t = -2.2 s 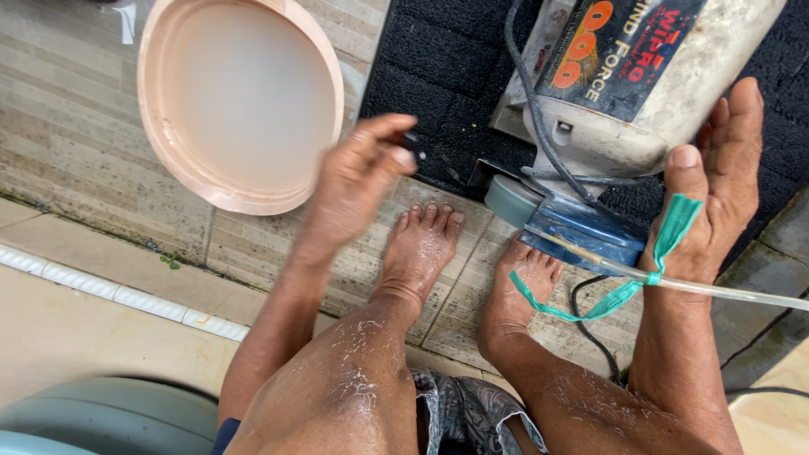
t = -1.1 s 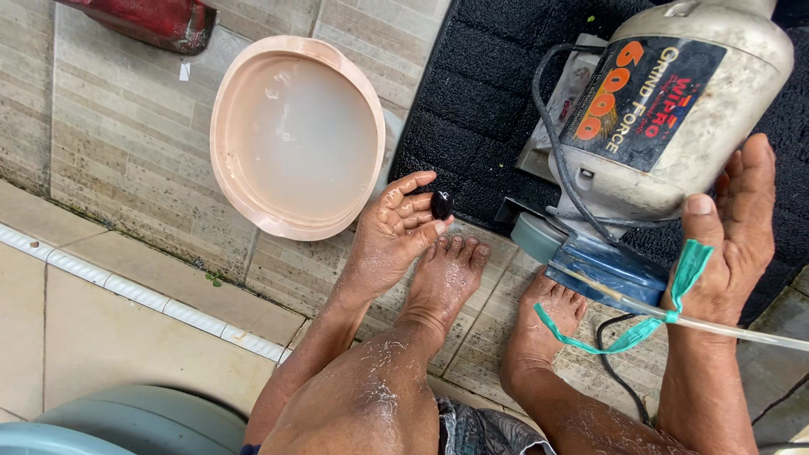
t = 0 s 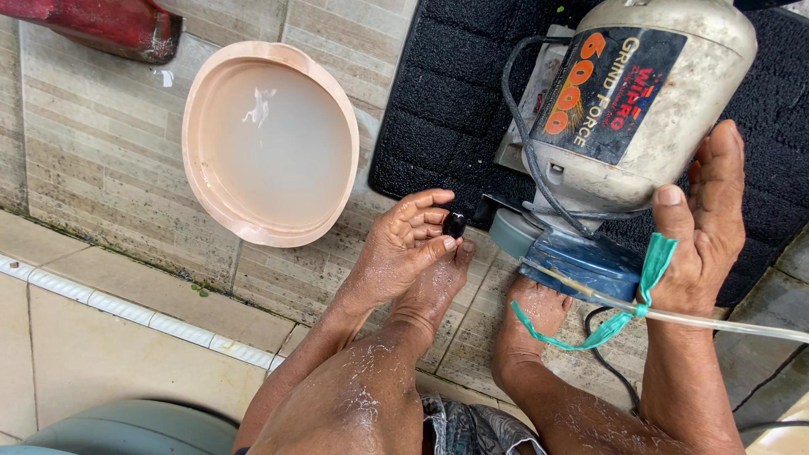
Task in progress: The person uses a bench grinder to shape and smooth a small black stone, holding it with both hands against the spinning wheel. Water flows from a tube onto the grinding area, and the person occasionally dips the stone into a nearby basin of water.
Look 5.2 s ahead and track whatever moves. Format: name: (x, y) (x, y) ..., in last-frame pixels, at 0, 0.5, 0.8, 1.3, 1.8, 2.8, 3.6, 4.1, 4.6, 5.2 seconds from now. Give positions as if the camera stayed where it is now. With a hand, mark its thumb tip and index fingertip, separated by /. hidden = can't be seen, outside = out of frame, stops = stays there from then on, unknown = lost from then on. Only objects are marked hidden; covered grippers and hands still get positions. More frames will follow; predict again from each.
small black stone: (454, 225) (451, 219) (443, 209) (465, 202) (482, 205) (484, 208) (486, 209) (486, 208) (476, 200) (486, 204)
left hand: (453, 243)/(449, 196) (444, 227)/(451, 208) (443, 218)/(448, 193) (463, 214)/(463, 181) (482, 217)/(481, 187) (484, 218)/(485, 189) (487, 221)/(488, 191) (487, 220)/(489, 188) (478, 216)/(476, 182) (487, 218)/(482, 187)

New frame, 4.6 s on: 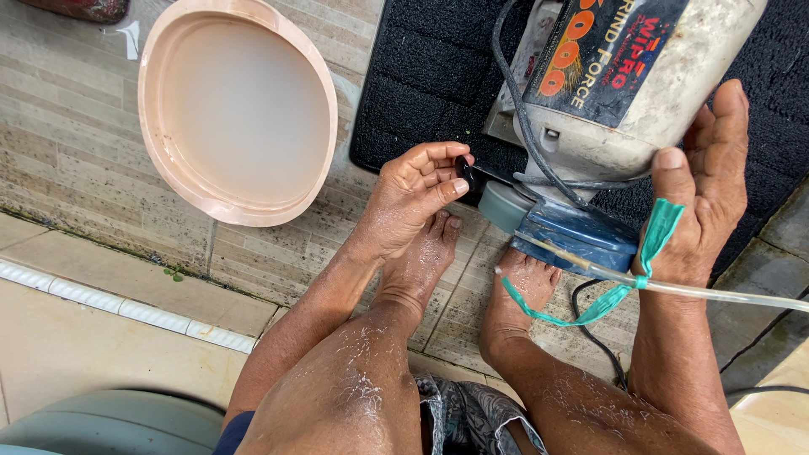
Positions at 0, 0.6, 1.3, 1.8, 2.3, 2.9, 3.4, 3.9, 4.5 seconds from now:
small black stone: (464, 171) (474, 175) (471, 175) (472, 175) (475, 183) (475, 186) (474, 186) (397, 173) (265, 176)
left hand: (465, 188)/(463, 151) (475, 190)/(470, 157) (467, 190)/(469, 155) (469, 188)/(469, 159) (470, 193)/(471, 165) (469, 196)/(477, 168) (466, 195)/(481, 170) (395, 193)/(397, 149) (290, 194)/(265, 158)

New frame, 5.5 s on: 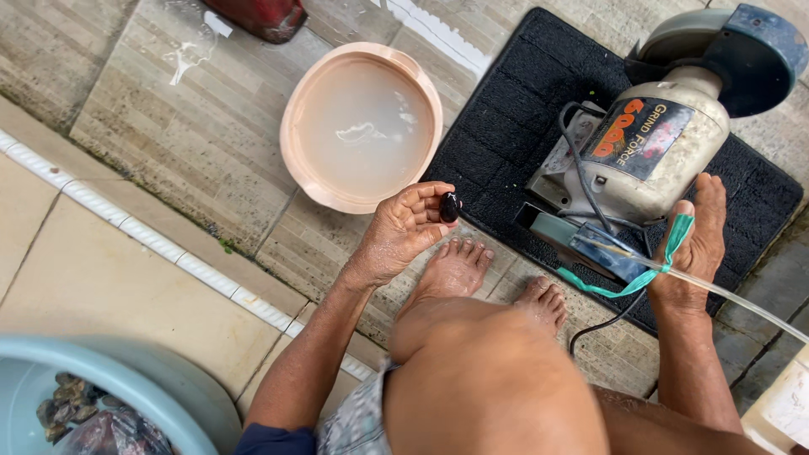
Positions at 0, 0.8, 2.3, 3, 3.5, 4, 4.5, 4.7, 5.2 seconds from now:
small black stone: (449, 206) (525, 213) (533, 211) stops
left hand: (451, 231)/(450, 190) (520, 229)/(523, 199) (531, 219)/(534, 202) (531, 220)/(536, 204) (532, 220)/(539, 204) (530, 215)/(537, 199) (532, 219)/(536, 204) stops
right hand: (685, 209)/(702, 179) (692, 209)/(727, 181) (686, 207)/(714, 178) stops

